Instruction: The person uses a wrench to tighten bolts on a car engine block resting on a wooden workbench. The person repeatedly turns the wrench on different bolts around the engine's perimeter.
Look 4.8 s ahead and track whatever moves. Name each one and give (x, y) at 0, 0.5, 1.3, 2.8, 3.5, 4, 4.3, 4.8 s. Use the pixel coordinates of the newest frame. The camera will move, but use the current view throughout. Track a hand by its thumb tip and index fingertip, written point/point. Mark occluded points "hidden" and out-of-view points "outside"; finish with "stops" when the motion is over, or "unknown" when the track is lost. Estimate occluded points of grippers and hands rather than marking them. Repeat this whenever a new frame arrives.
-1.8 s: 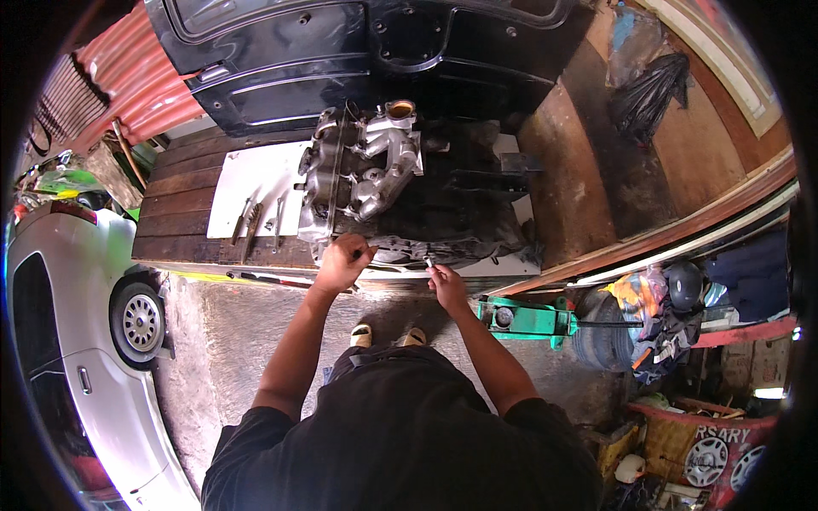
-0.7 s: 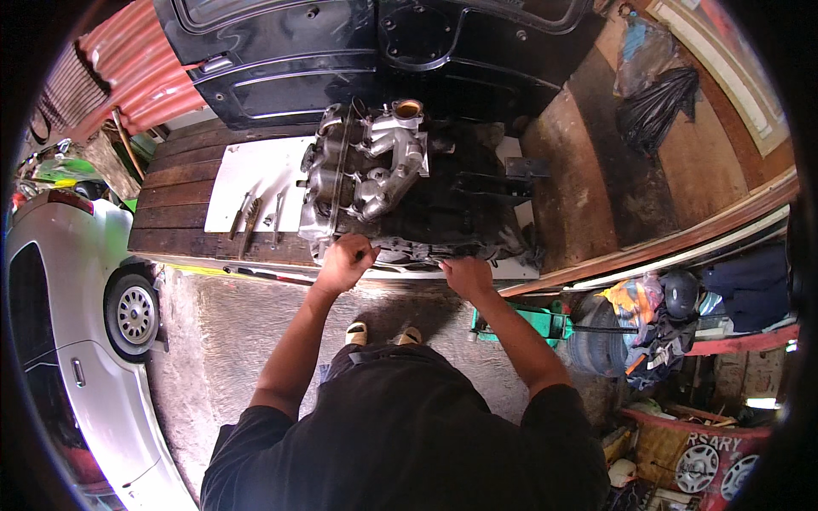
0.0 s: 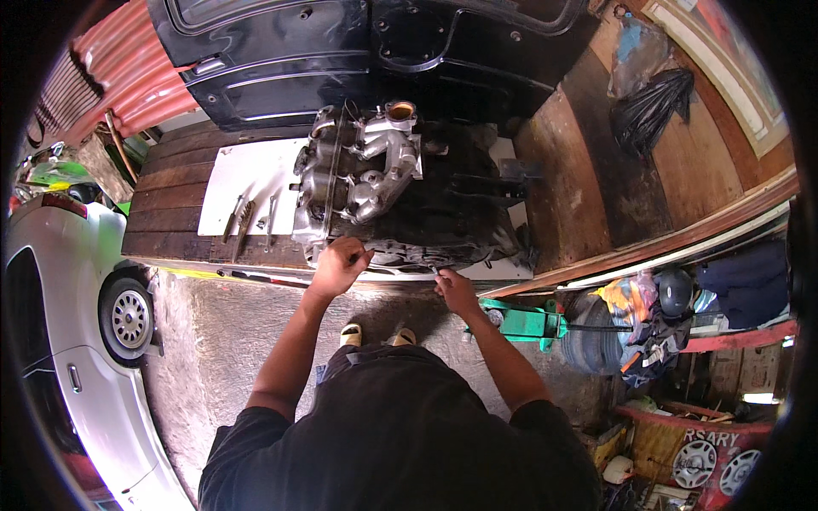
silver metal wrench: (437, 272) (424, 271) (435, 267) (426, 268) (431, 254) (439, 276) (429, 269) (422, 267)
right hand: (436, 278)/(438, 274) (424, 272)/(422, 272) (434, 270)/(439, 268) (428, 272)/(428, 272) (431, 265)/(438, 268) (436, 277)/(436, 276) (428, 269)/(427, 267) (422, 269)/(419, 269)

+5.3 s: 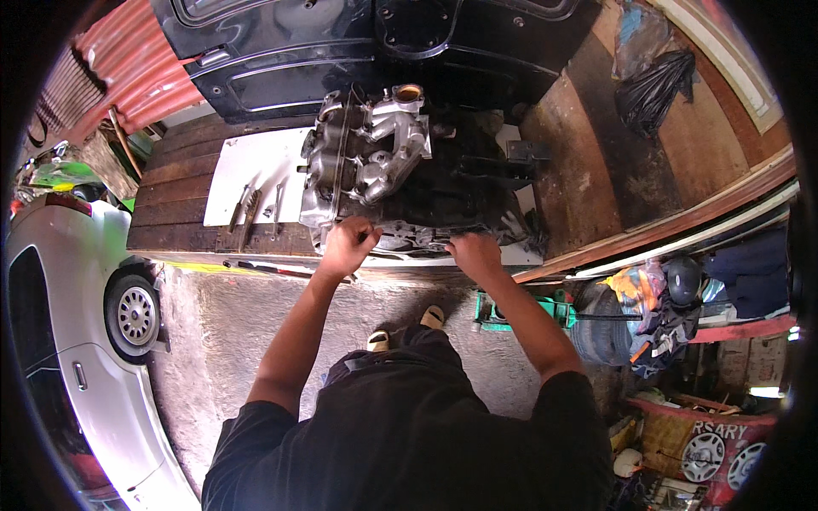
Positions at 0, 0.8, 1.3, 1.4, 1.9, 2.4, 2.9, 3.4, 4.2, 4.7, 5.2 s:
silver metal wrench: (447, 244) (447, 265) (436, 256) (435, 254) (446, 255) (433, 231) (465, 244) (431, 254) (450, 247) (435, 234) (439, 270)
right hand: (448, 249)/(456, 247) (451, 267)/(454, 265) (433, 260)/(433, 259) (433, 259)/(433, 258) (439, 255)/(445, 252) (442, 246)/(444, 245) (461, 253)/(463, 247) (427, 256)/(426, 256) (458, 250)/(460, 241) (430, 238)/(434, 232) (447, 284)/(447, 272)

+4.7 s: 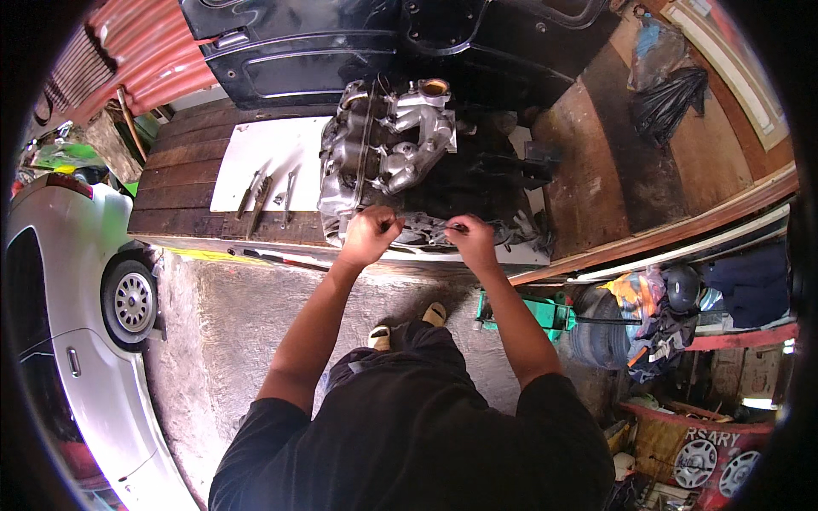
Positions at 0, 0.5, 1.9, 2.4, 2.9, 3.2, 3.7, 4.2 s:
silver metal wrench: (451, 229) (451, 266) (461, 237) (451, 243) (454, 240) (459, 242) (461, 256) (409, 272)
left hand: (401, 222)/(388, 228) (399, 223)/(385, 230) (393, 223)/(380, 231) (381, 224)/(373, 233) (384, 223)/(375, 232) (394, 227)/(383, 233) (399, 233)/(389, 237) (319, 262)/(314, 254)
right hand: (446, 233)/(451, 227) (459, 280)/(459, 267) (443, 236)/(441, 241) (433, 240)/(433, 245) (436, 239)/(439, 244) (445, 240)/(439, 245) (439, 256)/(444, 258) (404, 280)/(410, 277)

